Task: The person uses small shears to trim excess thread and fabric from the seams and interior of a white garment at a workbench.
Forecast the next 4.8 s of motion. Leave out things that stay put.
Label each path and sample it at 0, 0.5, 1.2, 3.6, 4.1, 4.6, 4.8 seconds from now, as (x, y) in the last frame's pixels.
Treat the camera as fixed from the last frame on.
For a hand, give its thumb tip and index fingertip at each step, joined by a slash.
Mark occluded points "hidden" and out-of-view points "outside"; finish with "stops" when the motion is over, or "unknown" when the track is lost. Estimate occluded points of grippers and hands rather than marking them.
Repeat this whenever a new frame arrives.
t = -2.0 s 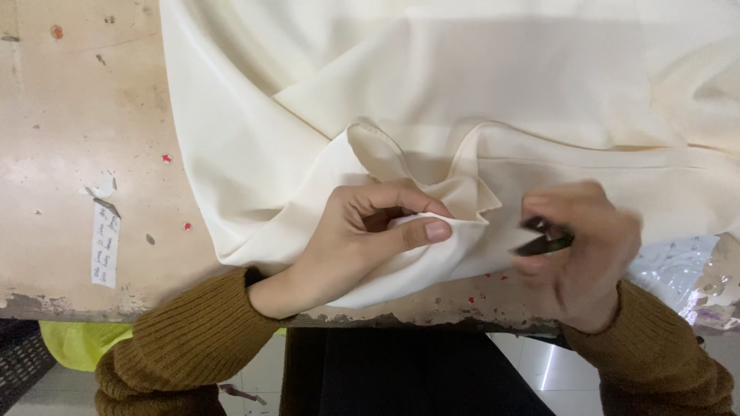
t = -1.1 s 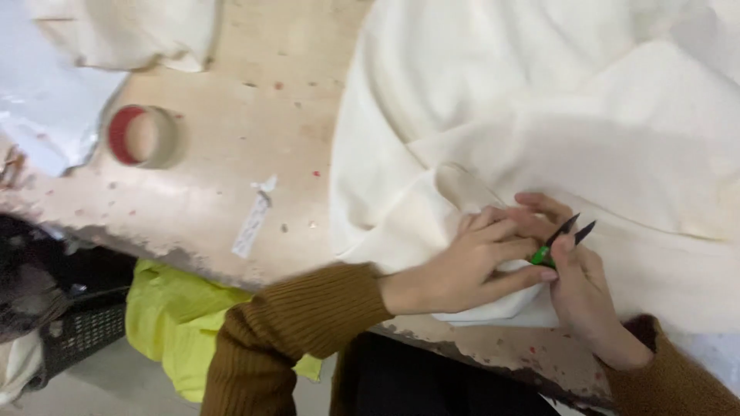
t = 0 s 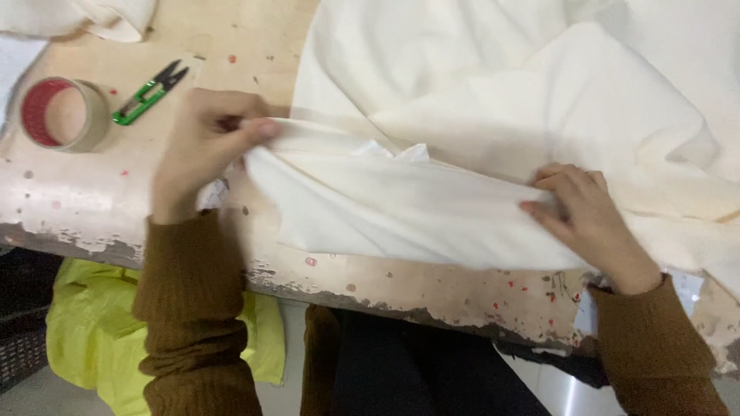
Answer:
white garment: (497, 133) (487, 134) (471, 121) (457, 95) (458, 133) (423, 131) (418, 131)
left hand: (280, 127)/(259, 147) (308, 132)/(283, 133) (276, 126)/(250, 112) unknown
right hand: (523, 213)/(528, 187) (502, 182)/(519, 153) (549, 189)/(552, 157) outside (684, 172)/(681, 146) (478, 282)/(472, 277) (469, 205)/(461, 200)

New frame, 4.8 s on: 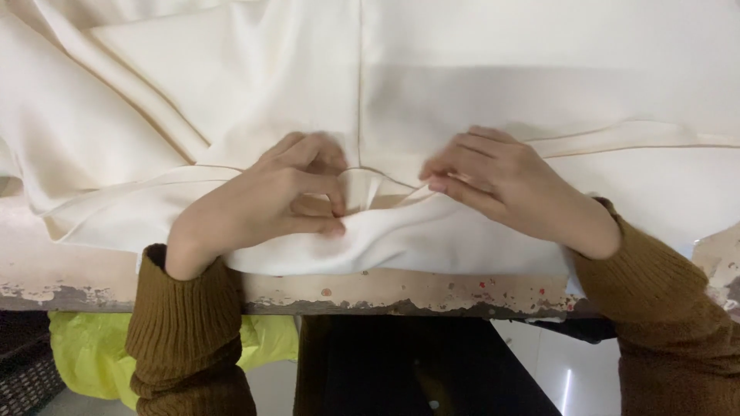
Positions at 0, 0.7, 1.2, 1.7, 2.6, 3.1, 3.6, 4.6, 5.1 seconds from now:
white garment: (364, 121) (356, 126) (355, 127) (363, 114) (361, 100) (396, 84) (408, 49) (333, 67) (344, 75)
left hand: (342, 233)/(338, 219) (341, 207)/(340, 194) (338, 183)/(332, 174) (306, 171)/(306, 157) (271, 213)/(274, 226) (218, 165)/(215, 146) (389, 193)/(378, 198) (325, 218)/(320, 171) (333, 210)/(322, 176)
right hand: (436, 201)/(428, 194) (476, 225)/(449, 203) (455, 176)/(457, 158) (515, 166)/(509, 150) (594, 189)/(604, 206) (557, 151)/(546, 142) (618, 171)/(603, 152) outside unknown

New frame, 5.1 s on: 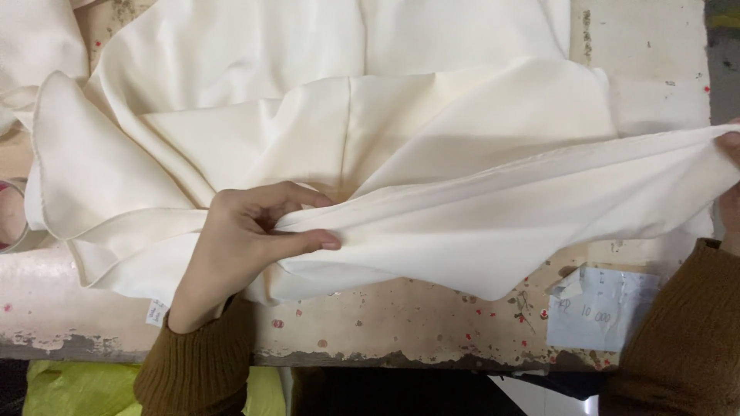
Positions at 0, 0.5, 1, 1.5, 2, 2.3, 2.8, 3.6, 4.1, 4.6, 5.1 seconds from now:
tape roll with red core: (10, 215) (10, 215) (10, 215) outside (403, 205) (406, 171) (354, 173) (99, 137) (39, 189) stops
white garment: (347, 144) (351, 145) (357, 144) (351, 125) (373, 114) (373, 114) (373, 114) (382, 129) (377, 116) (370, 123) (368, 121)
left hand: (337, 243)/(329, 216) (356, 233)/(352, 214) (392, 230)/(396, 210) (8, 249)/(0, 229) (391, 249)/(397, 171) (409, 224)/(403, 151) (390, 209)/(394, 200) (145, 145)/(101, 78) (224, 157)/(209, 125) (430, 205)/(446, 196) (436, 201)/(438, 186)

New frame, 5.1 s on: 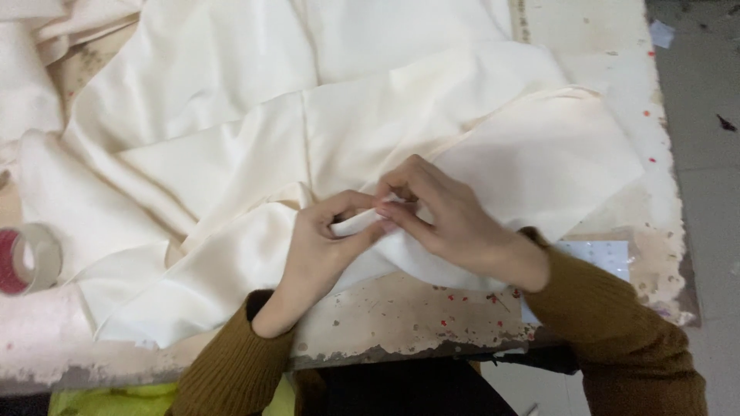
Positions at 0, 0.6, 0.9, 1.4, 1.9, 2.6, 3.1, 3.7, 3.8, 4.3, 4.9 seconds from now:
white garment: (324, 150) (332, 143) (322, 138) (301, 138) (296, 161) (298, 161) (299, 145) (303, 145) (304, 148) (306, 155) (302, 158)
left hand: (389, 218)/(391, 203) (403, 269)/(392, 200) (437, 289)/(440, 274) (350, 243)/(373, 213) (416, 273)/(402, 256) (410, 250)/(410, 223) (420, 275)/(425, 256) (405, 232)/(404, 203) (404, 229)/(399, 201) (400, 239)/(400, 199) (390, 223)/(380, 206)
right hand: (386, 208)/(383, 191) (380, 250)/(367, 238) (503, 182)/(478, 198) (489, 237)/(460, 216) (408, 215)/(390, 220) (413, 193)/(420, 195) (420, 211)/(415, 204) (405, 193)/(407, 194) (406, 191)/(405, 200) (400, 232)/(395, 219) (388, 237)/(392, 200)

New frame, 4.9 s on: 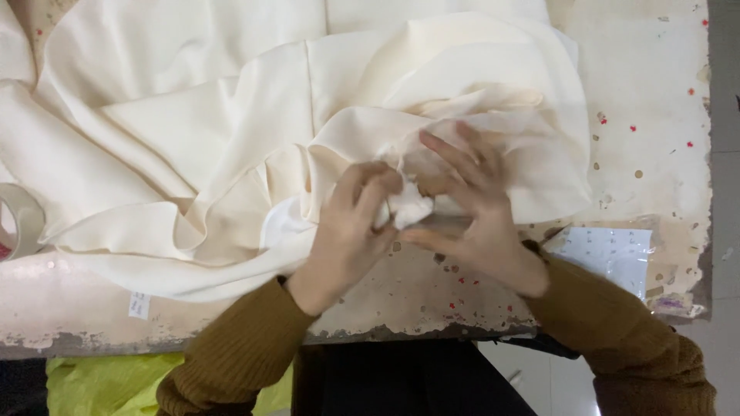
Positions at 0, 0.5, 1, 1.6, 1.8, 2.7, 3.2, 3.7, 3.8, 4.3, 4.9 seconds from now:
white garment: (306, 127) (314, 129) (310, 132) (312, 131) (321, 128) (326, 129) (339, 127) (340, 124) (337, 123) (344, 134) (346, 127)
left hand: (404, 209)/(396, 190) (405, 230)/(428, 202) (418, 205)/(420, 199) (424, 204)/(417, 204) (424, 210)/(416, 199) (439, 227)/(415, 220) (427, 220)/(421, 215) (415, 222)/(425, 227) (422, 229)/(424, 229) (430, 232)/(431, 235) (430, 226)/(435, 224)
right hand: (403, 227)/(410, 183) (414, 231)/(415, 215) (427, 211)/(393, 174) (437, 212)/(419, 183) (415, 223)/(429, 185) (418, 256)/(414, 244) (418, 228)/(419, 199) (430, 233)/(428, 215) (420, 241)/(419, 213) (422, 219)/(426, 210) (417, 225)/(426, 211)

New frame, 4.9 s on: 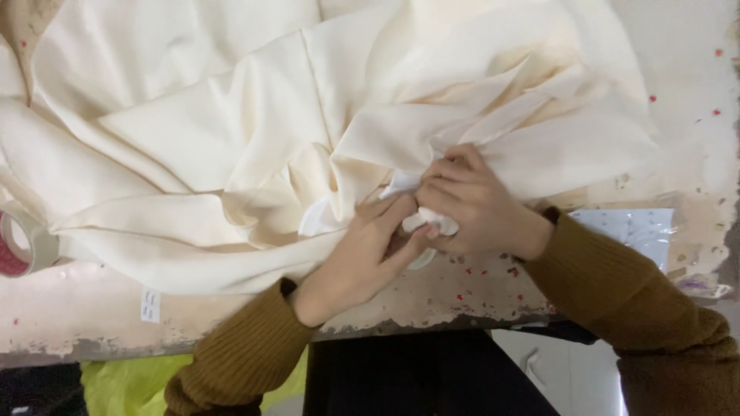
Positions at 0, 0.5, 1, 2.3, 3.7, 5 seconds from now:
white garment: (324, 121) (319, 96) (314, 126) (349, 177) (347, 173) (279, 185)
left hand: (420, 224)/(426, 220) (371, 281)/(366, 233) (147, 254)/(159, 261) (158, 305)/(181, 291) (380, 270)/(392, 259) (351, 285)/(362, 262)
right hand: (408, 221)/(417, 206) (433, 177)/(460, 159) outside (481, 202)/(486, 190) (538, 230)/(539, 221) (377, 280)/(377, 264)

